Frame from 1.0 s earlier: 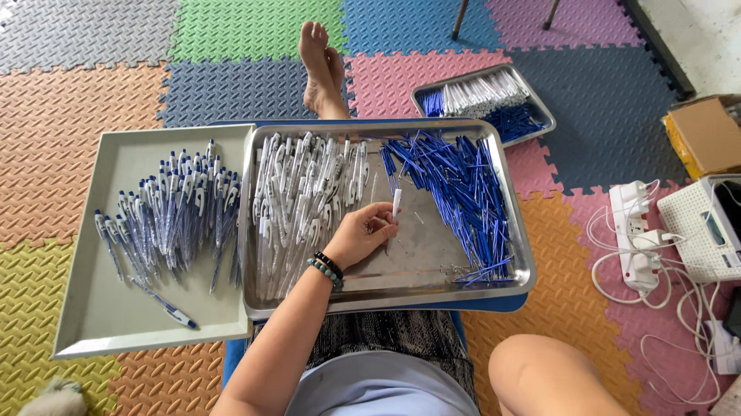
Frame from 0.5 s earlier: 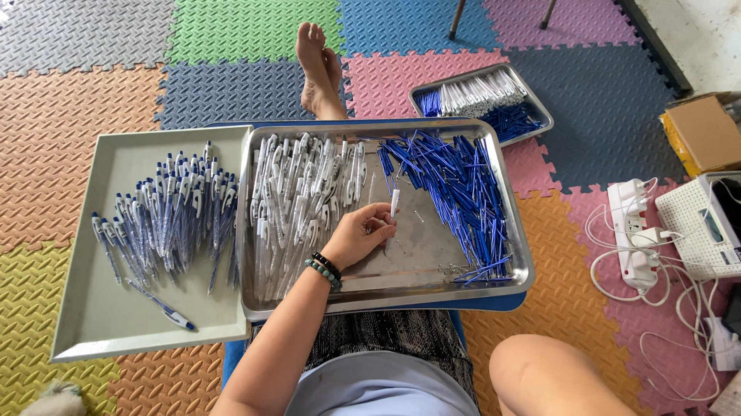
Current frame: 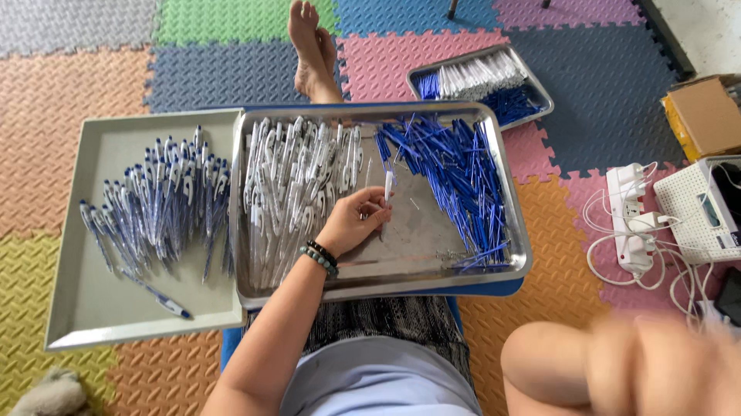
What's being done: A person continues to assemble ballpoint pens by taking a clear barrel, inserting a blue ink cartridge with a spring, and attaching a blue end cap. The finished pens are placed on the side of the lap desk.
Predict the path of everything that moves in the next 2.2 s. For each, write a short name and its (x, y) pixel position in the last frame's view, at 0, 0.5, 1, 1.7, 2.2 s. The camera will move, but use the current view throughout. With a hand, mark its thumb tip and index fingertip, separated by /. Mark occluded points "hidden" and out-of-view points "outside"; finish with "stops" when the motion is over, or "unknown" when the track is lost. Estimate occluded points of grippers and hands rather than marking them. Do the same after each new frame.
blue ink cartridge: hidden hidden hidden (421, 163) (394, 189)
right hand: (606, 390)/outside (448, 185)/(454, 188) (450, 173)/(450, 169) (441, 133)/(444, 129) (395, 172)/(401, 167)

